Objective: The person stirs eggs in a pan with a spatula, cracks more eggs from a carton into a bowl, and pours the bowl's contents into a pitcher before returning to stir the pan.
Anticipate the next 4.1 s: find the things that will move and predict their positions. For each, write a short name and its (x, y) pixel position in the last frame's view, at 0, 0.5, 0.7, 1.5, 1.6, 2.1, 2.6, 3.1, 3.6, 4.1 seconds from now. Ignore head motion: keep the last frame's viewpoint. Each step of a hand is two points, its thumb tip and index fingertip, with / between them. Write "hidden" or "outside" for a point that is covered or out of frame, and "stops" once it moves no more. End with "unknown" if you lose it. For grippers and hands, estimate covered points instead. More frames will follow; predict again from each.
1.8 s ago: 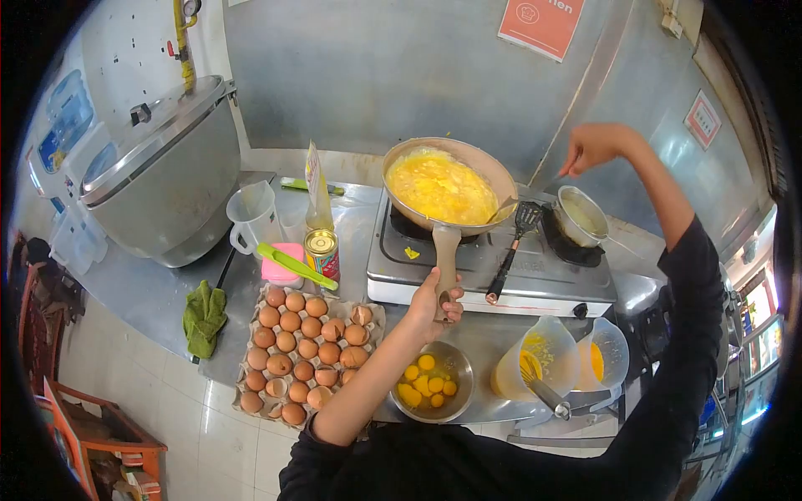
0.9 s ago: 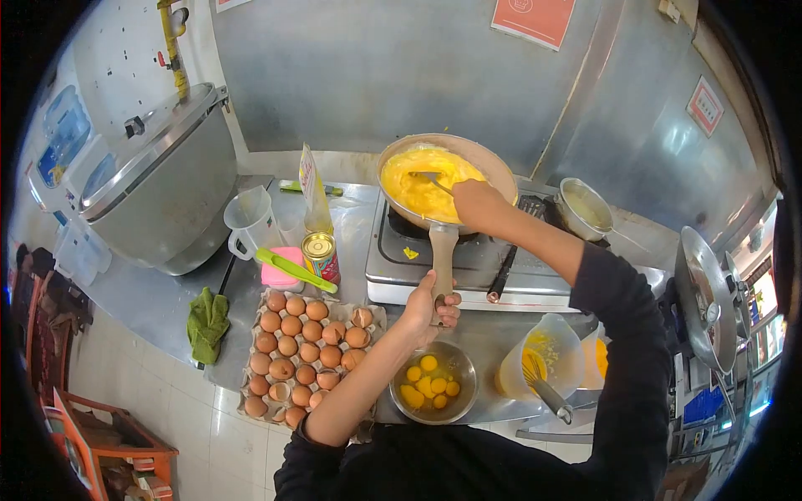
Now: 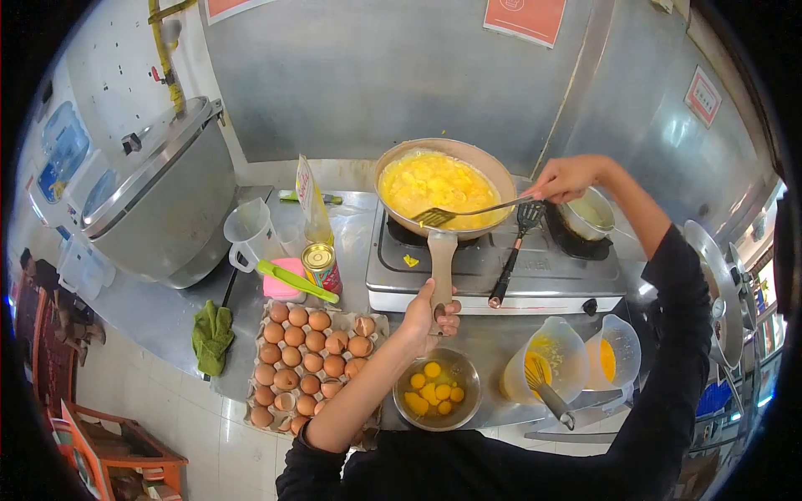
gray slotted spatula: (482, 210) (429, 198) (428, 185) (467, 209) (456, 203) (443, 171) (474, 205) (436, 184) (503, 169) (499, 185)
right hand: (540, 200)/(529, 205) (452, 210)/(448, 219) (445, 197)/(451, 204) (523, 206)/(507, 210) (505, 208)/(489, 210) (457, 178)/(457, 187) (533, 193)/(516, 196) (442, 192)/(440, 203) (535, 156)/(533, 148) (521, 205)/(519, 206)

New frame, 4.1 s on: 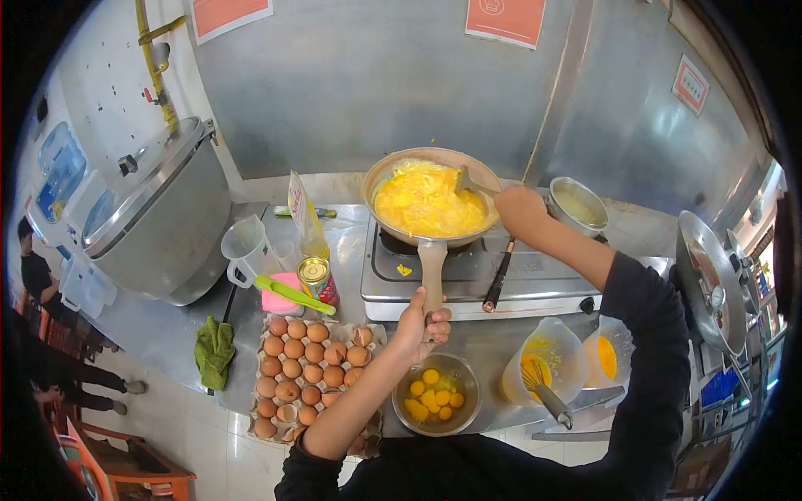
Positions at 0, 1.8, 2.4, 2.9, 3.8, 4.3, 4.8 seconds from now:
beige frying pan: (432, 202) (427, 202) (427, 205) (420, 205) (409, 206) (408, 207) (418, 205)
gray slotted spatula: (485, 190) (435, 197) (465, 219) (492, 212) (447, 198) (428, 216) (404, 200)
right hand: (508, 209)/(506, 210) (462, 199)/(463, 196) (495, 226)/(485, 223) (520, 215)/(526, 212) (505, 176)/(494, 184) (475, 202)/(466, 211) (437, 215)/(432, 213)

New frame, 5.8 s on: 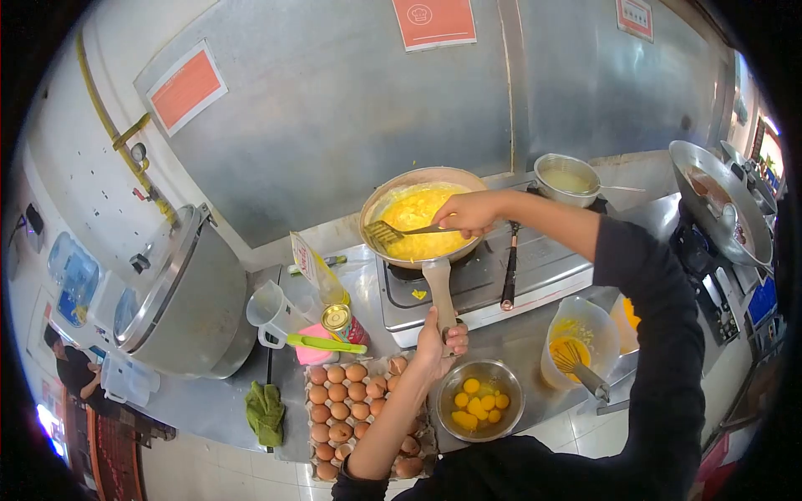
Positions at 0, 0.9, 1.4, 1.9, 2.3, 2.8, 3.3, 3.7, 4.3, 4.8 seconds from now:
beige frying pan: (427, 222) (429, 222) (430, 222) (428, 222) (429, 225) (426, 223) (423, 221) (425, 220) (418, 224) (407, 233)
gray slotted spatula: (417, 230) (428, 228) (416, 207) (409, 230) (426, 191) (475, 207) (456, 192) (429, 182) (438, 194) (449, 209)
right hand: (444, 226)/(436, 227) (463, 212)/(453, 217) (430, 207)/(424, 211) (436, 237)/(427, 233) (449, 188)/(454, 188) (498, 208)/(492, 200) (491, 203)/(489, 202) (470, 177)/(456, 175) (455, 205)/(454, 204) (442, 187)/(442, 185)

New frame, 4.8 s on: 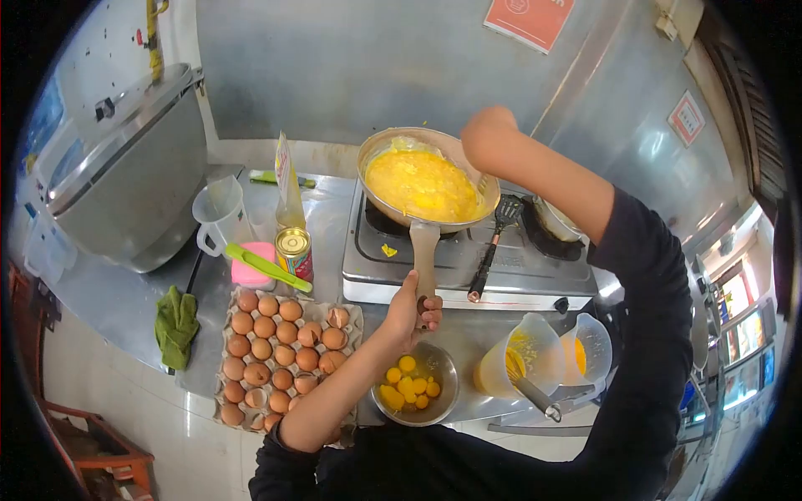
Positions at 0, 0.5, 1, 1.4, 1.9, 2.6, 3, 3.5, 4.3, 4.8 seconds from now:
gray slotted spatula: (482, 182) (459, 169) (465, 161) (454, 151) (482, 146) (471, 175) (492, 166) (506, 158) (494, 147) (504, 159)
right hand: (488, 159)/(485, 157) (475, 202)/(477, 203) (514, 191)/(503, 174) (514, 172)/(491, 158) (523, 126)/(510, 119) (465, 152)/(469, 150) (505, 148)/(502, 144) (525, 133)/(535, 119) (511, 121)/(514, 111) (513, 134)/(518, 126)

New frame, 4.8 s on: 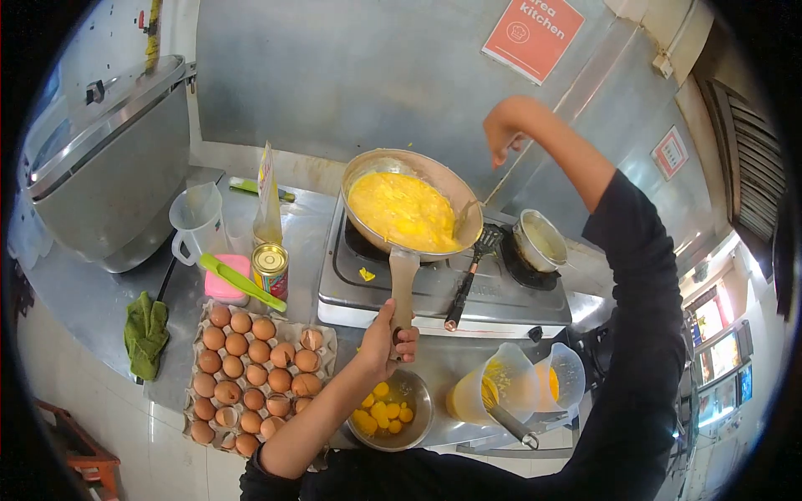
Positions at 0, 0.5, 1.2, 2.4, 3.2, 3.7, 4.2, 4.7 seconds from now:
beige frying pan: (411, 209) (420, 209) (423, 210) stops
gray slotted spatula: (493, 192) (480, 220) (429, 218) (494, 232) (428, 196) (474, 255) (426, 200) (486, 214)
right hand: (504, 167)/(509, 159) (533, 194)/(521, 201) (470, 225)/(474, 236) (536, 229)/(525, 221) (444, 202)/(447, 199) (518, 253)/(519, 249) (439, 211)/(445, 211) (540, 203)/(524, 200)

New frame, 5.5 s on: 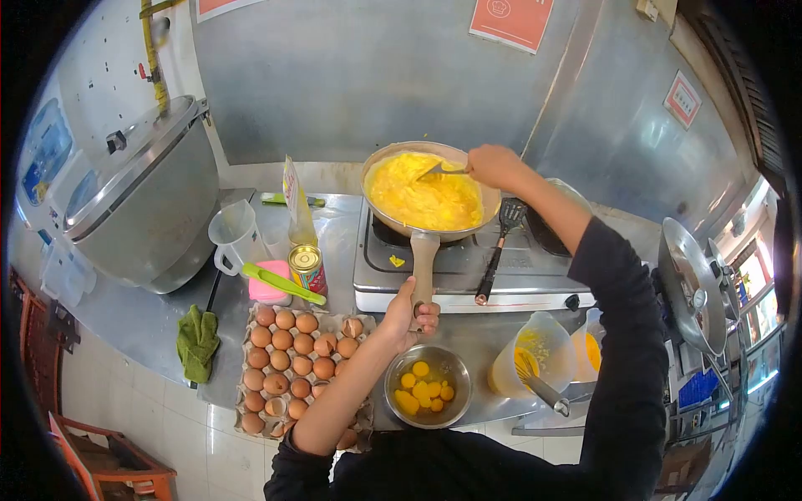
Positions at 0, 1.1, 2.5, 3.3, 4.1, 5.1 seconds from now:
gray slotted spatula: (452, 172) (458, 166) (453, 160) (445, 199) (450, 167) (423, 176)
right hand: (476, 170)/(477, 170) (497, 176)/(496, 175) (494, 158)/(479, 150) (494, 186)/(498, 196) (475, 175)/(472, 176) (446, 198)/(445, 199)

